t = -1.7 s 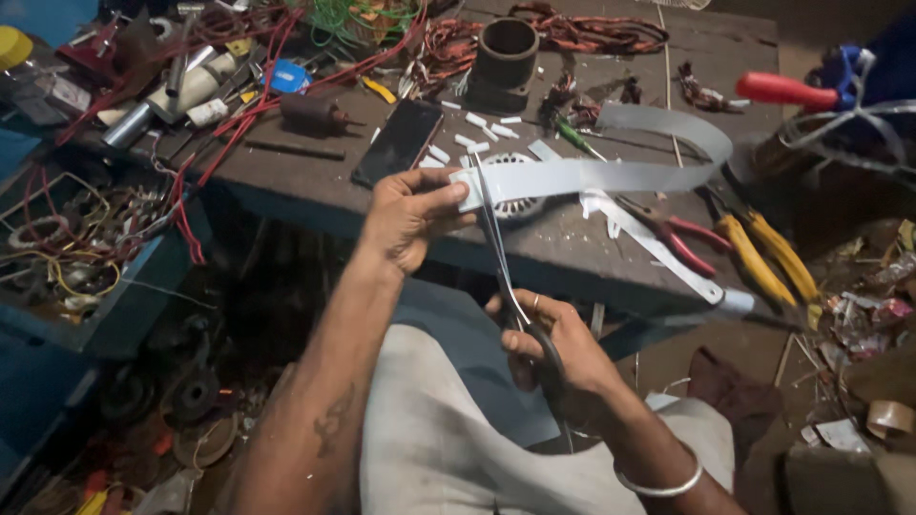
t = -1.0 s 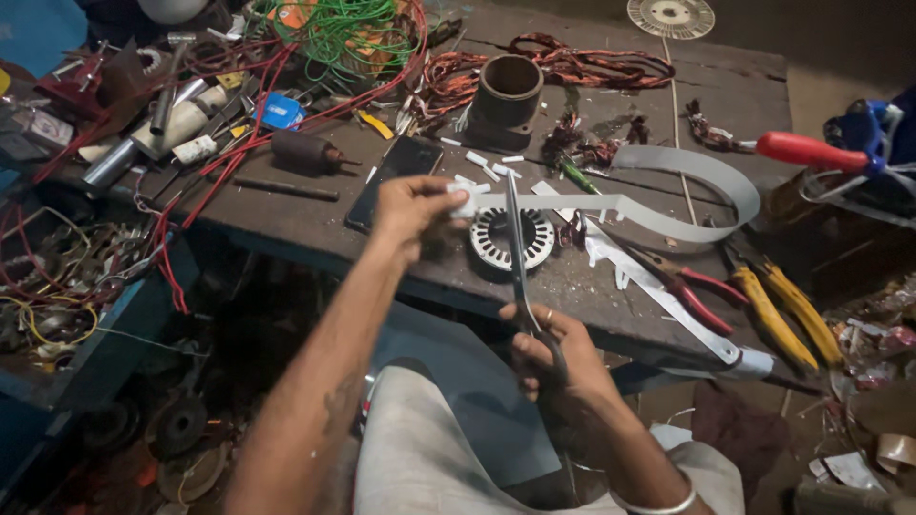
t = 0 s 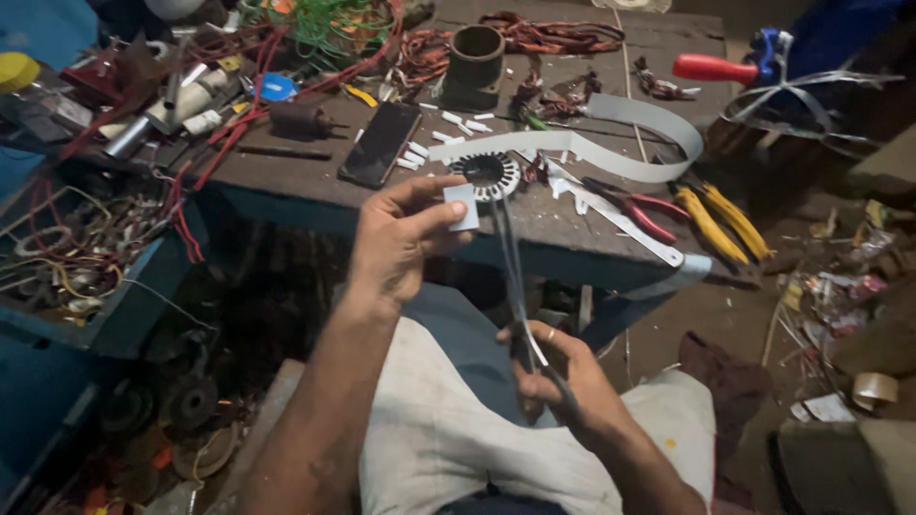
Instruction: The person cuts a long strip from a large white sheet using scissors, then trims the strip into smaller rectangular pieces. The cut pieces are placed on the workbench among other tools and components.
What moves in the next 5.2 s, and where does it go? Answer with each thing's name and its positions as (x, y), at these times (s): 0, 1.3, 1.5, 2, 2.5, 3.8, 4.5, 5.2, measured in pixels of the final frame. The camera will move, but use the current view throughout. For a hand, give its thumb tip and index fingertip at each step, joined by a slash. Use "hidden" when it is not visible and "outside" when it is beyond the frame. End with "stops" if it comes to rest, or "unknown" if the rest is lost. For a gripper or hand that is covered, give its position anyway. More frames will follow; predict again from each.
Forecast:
large black-handled scissors: (521, 326) (529, 313) (527, 313) (523, 312) (552, 314) (535, 328) stops
small white rectangular piece: (461, 206) (494, 199) (493, 200) (488, 200) (492, 214) (503, 214) (504, 215) (508, 222)
left hand: (457, 208)/(456, 180) (495, 203)/(492, 174) (493, 203)/(490, 175) (488, 203)/(489, 175) (494, 225)/(496, 190) (500, 215)/(499, 185) (501, 212)/(501, 185) (504, 221)/(504, 193)
right hand: (522, 384)/(503, 341) (503, 387)/(508, 335) (502, 386)/(508, 337) (500, 383)/(508, 338) (541, 379)/(531, 341) (523, 408)/(513, 358) (515, 406)/(514, 358) (514, 396)/(514, 351)

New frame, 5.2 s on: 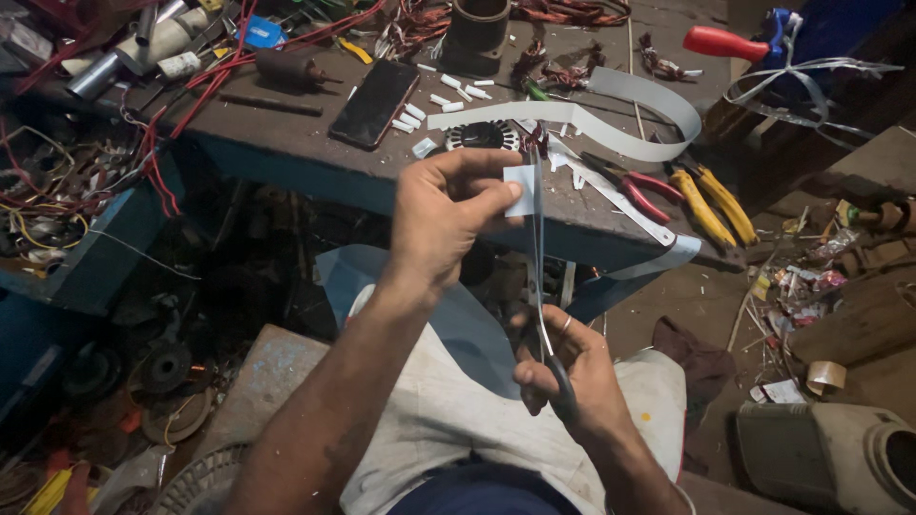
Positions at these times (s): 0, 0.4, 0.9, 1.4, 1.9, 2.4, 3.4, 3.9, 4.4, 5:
large black-handled scissors: (540, 300) (536, 301) (553, 304) (543, 312) (539, 313) (539, 315) (540, 312) (539, 311) (537, 312) (615, 383)
small white rectangular piece: (520, 190) (517, 191) (511, 201) (515, 206) (514, 204) (516, 203) (516, 199) (515, 199) (513, 199) (499, 215)
left hand: (516, 189)/(517, 160) (515, 188)/(516, 160) (512, 206)/(519, 173) (517, 200)/(518, 180) (517, 197)/(520, 177) (519, 196)/(521, 176) (519, 195)/(520, 173) (518, 195)/(521, 174) (518, 195)/(519, 173) (503, 218)/(510, 200)
right hand: (514, 371)/(513, 326) (509, 372)/(513, 329) (541, 377)/(528, 332) (538, 396)/(519, 345) (528, 396)/(517, 348) (520, 397)/(517, 349) (519, 397)/(516, 347) (519, 394)/(517, 346) (516, 395)/(517, 349) (592, 430)/(590, 398)

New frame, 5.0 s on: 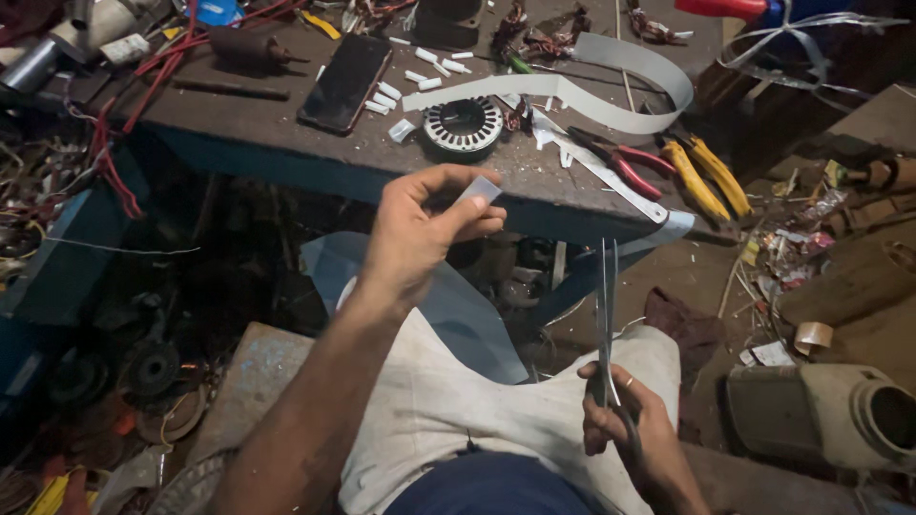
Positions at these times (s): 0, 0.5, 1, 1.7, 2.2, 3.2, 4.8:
large black-handled scissors: (605, 358) (547, 308) (532, 305) (533, 304) (532, 304) (543, 298) (527, 304)
small white rectangular piece: (479, 193) (505, 196) (497, 194) (498, 190) (499, 188) (486, 189) (492, 183)
left hand: (483, 196)/(490, 176) (503, 198)/(507, 174) (498, 193)/(499, 167) (501, 188)/(502, 163) (500, 187)/(502, 162) (493, 188)/(501, 157) (494, 184)/(494, 150)
right hand: (584, 406)/(581, 374) (539, 386)/(524, 339) (522, 392)/(510, 341) (515, 391)/(513, 339) (516, 390)/(511, 339) (537, 382)/(519, 331) (511, 392)/(512, 344)

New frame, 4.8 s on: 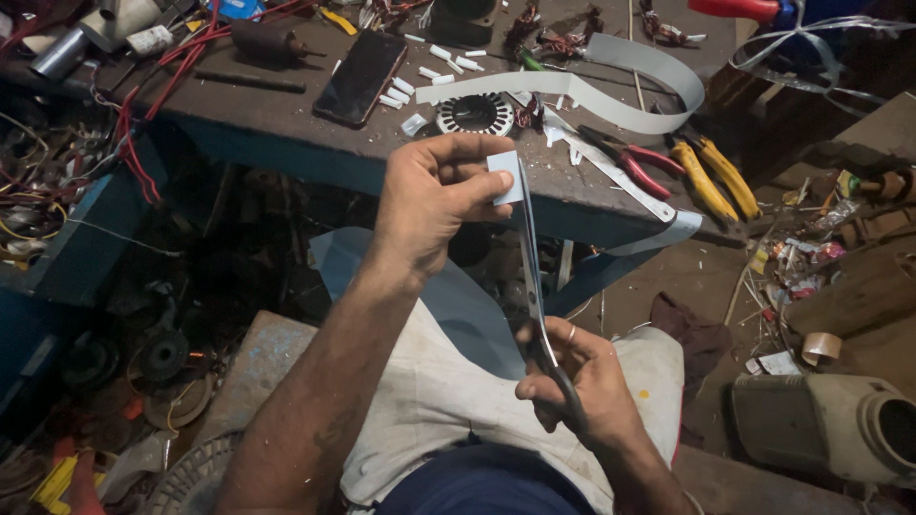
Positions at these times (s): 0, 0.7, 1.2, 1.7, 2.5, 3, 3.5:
large black-handled scissors: (534, 300) hidden hidden outside stops
long white strip: (627, 117) (627, 117) (611, 93) (586, 67) (601, 65) (584, 66) (575, 79)
small white rectangular piece: (504, 177) (374, 165) (435, 118) (403, 116) (352, 172) (369, 171) (383, 135)
left hand: (507, 178)/(507, 144) (374, 174)/(369, 156) (436, 122)/(428, 111) (407, 125)/(398, 113) (352, 174)/(360, 168) (362, 171)/(374, 170) (382, 141)/(380, 137)

